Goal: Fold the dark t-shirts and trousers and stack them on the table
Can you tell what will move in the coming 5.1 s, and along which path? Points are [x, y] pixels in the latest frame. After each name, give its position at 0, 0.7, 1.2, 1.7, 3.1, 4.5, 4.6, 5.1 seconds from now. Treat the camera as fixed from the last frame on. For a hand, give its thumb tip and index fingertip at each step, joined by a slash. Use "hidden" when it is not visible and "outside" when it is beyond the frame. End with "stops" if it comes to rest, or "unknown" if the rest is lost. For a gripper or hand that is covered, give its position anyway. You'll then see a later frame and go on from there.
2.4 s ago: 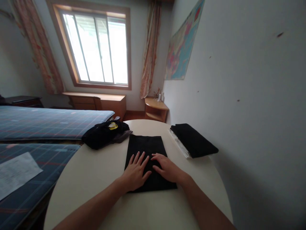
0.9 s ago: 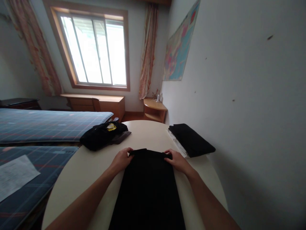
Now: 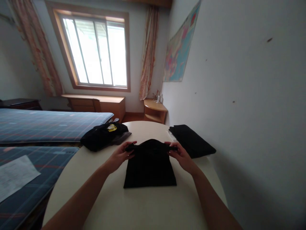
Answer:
plain black folded garment: [150, 164] [152, 172] [145, 173] [144, 174] [147, 177] [160, 186] [160, 188] [156, 193]
left hand: [133, 149]/[134, 146] [129, 178]/[131, 173] [133, 177]/[136, 170] [130, 163]/[133, 154] [127, 159]/[133, 156] [151, 186]/[157, 165] [152, 182]/[157, 163] [143, 165]/[146, 154]
right hand: [170, 151]/[170, 148] [175, 175]/[177, 170] [144, 189]/[145, 163] [149, 167]/[144, 162] [167, 161]/[162, 158] [155, 160]/[155, 159] [155, 160]/[156, 161] [154, 172]/[156, 170]

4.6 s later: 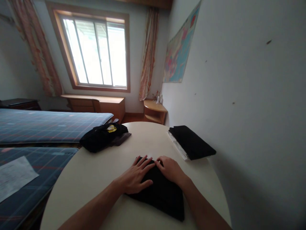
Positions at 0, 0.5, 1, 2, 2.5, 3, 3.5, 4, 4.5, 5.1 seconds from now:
plain black folded garment: [160, 190] [156, 196] [173, 168] [190, 141] [191, 139] stops
black t-shirt with white and yellow print: [102, 137] [102, 137] [102, 137] [102, 137] [102, 137] [103, 135] [111, 136] [114, 148] [128, 160] [133, 171]
left hand: [152, 184]/[157, 164] [143, 167]/[146, 155] [142, 160]/[141, 152] [142, 161]/[142, 153] [140, 159]/[140, 151] [108, 146]/[104, 140] [132, 152]/[136, 141] [134, 160]/[137, 146] [151, 178]/[154, 170] [133, 152]/[135, 151]
right hand: [155, 161]/[156, 162] [154, 174]/[156, 172] [171, 148]/[170, 144] [181, 134]/[186, 130] [156, 154]/[160, 148] [157, 160]/[159, 152] [158, 159]/[159, 153] [149, 168]/[149, 158] [171, 154]/[168, 154] [170, 154]/[168, 152]

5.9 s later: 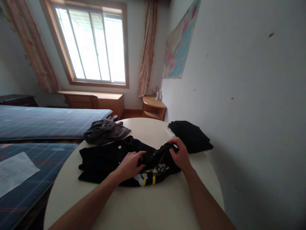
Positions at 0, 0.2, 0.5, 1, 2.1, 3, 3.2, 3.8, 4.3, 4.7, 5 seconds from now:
black t-shirt with white and yellow print: [131, 163] [131, 163] [130, 164] [125, 165] [131, 189] [153, 186] [153, 186] [156, 181] stops
left hand: [144, 165]/[146, 153] [143, 161]/[145, 154] [136, 146]/[135, 143] [143, 160]/[140, 158] [133, 156]/[135, 154] [136, 155]/[136, 153] [132, 174]/[140, 155] [125, 138]/[127, 137] [125, 149]/[127, 145] [123, 140]/[121, 133] [135, 157]/[138, 153]
right hand: [172, 148]/[168, 143] [170, 146]/[166, 143] [158, 151]/[160, 146] [152, 155]/[155, 147] [147, 167]/[151, 164] [167, 144]/[166, 143] [163, 148]/[163, 144] [169, 143]/[168, 141] [163, 155]/[162, 150] [169, 145]/[169, 141] [157, 169]/[155, 153]

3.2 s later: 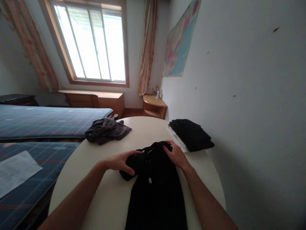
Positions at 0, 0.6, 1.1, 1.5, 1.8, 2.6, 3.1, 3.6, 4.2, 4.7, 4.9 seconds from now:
black t-shirt with white and yellow print: [155, 183] [158, 179] [158, 181] [158, 179] [158, 180] [158, 168] [157, 167] [150, 155] [149, 153] [146, 148] [146, 148]
left hand: [134, 172]/[141, 154] [126, 137]/[129, 136] [126, 148]/[129, 143] [124, 139]/[122, 132] [137, 156]/[139, 151] [123, 142]/[120, 139] [126, 147]/[127, 141] [118, 136]/[116, 130] [122, 137]/[118, 134] [122, 142]/[119, 135] [120, 144]/[114, 138]
right hand: [164, 146]/[164, 142] [170, 141]/[169, 140] [165, 153]/[163, 148] [170, 143]/[170, 140] [158, 168]/[156, 152] [174, 144]/[174, 144] [165, 150]/[165, 140] [176, 139]/[175, 137] [169, 146]/[169, 148] [167, 145]/[171, 139] [166, 152]/[169, 152]

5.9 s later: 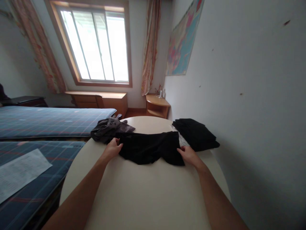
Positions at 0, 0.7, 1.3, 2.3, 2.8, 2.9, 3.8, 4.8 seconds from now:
right hand: [177, 148]/[179, 151] [186, 142]/[185, 142] [182, 145]/[181, 142] [171, 155]/[166, 150] [172, 147]/[171, 147] [174, 145]/[172, 145] [177, 145]/[174, 145] [177, 146]/[175, 146]

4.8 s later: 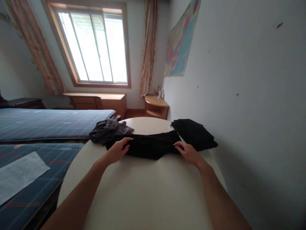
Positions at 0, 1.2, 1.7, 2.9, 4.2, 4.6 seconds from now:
black t-shirt with white and yellow print: [149, 145] [147, 185] [149, 184] [148, 169] [147, 174] [147, 173]
left hand: [129, 146]/[133, 140] [129, 189]/[137, 169] [136, 165]/[139, 150] [125, 126]/[126, 125] [146, 146]/[143, 137] [148, 148]/[144, 139]
right hand: [175, 146]/[174, 147] [182, 225]/[168, 185] [165, 183]/[160, 161] [171, 126]/[171, 127] [171, 143]/[171, 144] [177, 126]/[175, 126]

